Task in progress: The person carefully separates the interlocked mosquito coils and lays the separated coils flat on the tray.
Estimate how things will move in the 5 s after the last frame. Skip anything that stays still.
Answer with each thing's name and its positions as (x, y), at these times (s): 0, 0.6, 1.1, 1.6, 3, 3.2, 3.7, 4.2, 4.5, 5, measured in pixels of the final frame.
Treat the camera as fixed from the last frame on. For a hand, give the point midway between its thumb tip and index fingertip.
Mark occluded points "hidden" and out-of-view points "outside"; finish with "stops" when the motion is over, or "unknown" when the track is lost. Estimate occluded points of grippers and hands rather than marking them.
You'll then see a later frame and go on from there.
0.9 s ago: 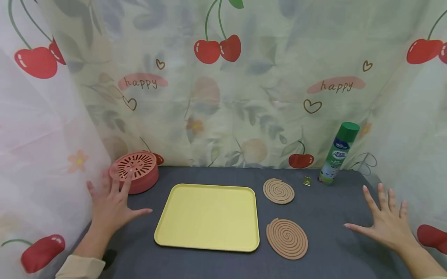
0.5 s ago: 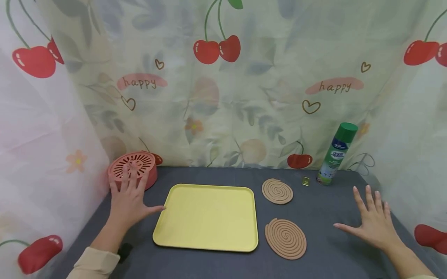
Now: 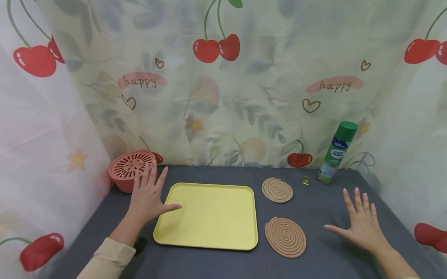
left hand: (175, 186) (216, 190) (246, 199) (267, 210) (287, 234) (286, 235) (285, 234) (285, 234) (287, 234) (289, 234)
right hand: (331, 205) (325, 206) (316, 206) (305, 209) (292, 218) (290, 222) (288, 229) (289, 225) (290, 221) (295, 219)

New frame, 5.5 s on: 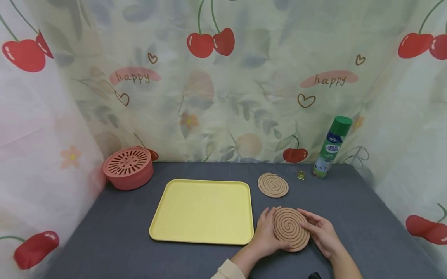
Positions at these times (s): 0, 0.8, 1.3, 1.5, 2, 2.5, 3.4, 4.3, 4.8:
brown spiral mosquito coil: (291, 228) (281, 229) (265, 235) (257, 238) (241, 248) (239, 255) stops
brown spiral mosquito coil: (291, 228) (281, 229) (265, 235) (257, 238) (241, 248) (239, 255) stops
left hand: (282, 221) (268, 213) (252, 217) (244, 219) (231, 223) (233, 230) (234, 233) (233, 230) (232, 229)
right hand: (295, 211) (288, 212) (271, 215) (264, 218) (253, 231) (247, 238) (242, 233) stops

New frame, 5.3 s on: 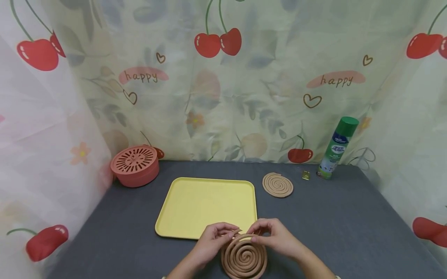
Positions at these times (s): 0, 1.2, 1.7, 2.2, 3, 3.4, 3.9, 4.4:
right hand: (247, 232) (257, 238) (256, 242) (256, 238) (255, 235) (256, 236) stops

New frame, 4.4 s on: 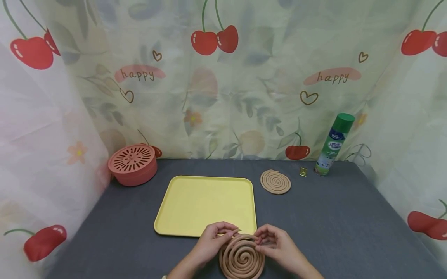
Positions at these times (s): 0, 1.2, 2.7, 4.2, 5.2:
brown spiral mosquito coil: (242, 257) (239, 260) (235, 259) (199, 205) (185, 191)
left hand: (236, 226) (237, 230) (235, 228) (192, 185) (180, 174)
right hand: (254, 236) (251, 242) (248, 252) (250, 246) (254, 247)

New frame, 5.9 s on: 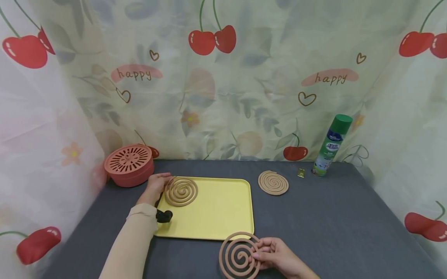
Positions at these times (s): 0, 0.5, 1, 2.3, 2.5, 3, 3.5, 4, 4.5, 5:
brown spiral mosquito coil: (240, 256) (240, 254) (239, 252) (231, 217) (224, 214) (208, 215) (196, 216) (192, 218) (189, 219) (185, 220)
right hand: (251, 249) (251, 246) (250, 243) (241, 211) (234, 208) (217, 207) (205, 209) (201, 212) (203, 212) (199, 213)

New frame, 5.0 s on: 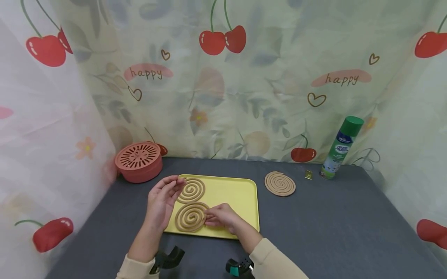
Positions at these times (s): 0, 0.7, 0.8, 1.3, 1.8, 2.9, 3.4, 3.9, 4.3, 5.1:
interlocked pair of brown mosquito coils: (280, 183) (280, 183) (280, 183) (280, 183) (280, 183) (280, 183) (280, 183) (281, 183) (282, 185) (285, 190)
left hand: (179, 175) (186, 176) (191, 174) (194, 169) (187, 196) (247, 176) (268, 171) (272, 174) (272, 178) (274, 179)
right hand: (205, 210) (215, 207) (221, 204) (243, 195) (253, 195) (281, 179) (285, 171) (284, 172) (286, 174) (289, 179)

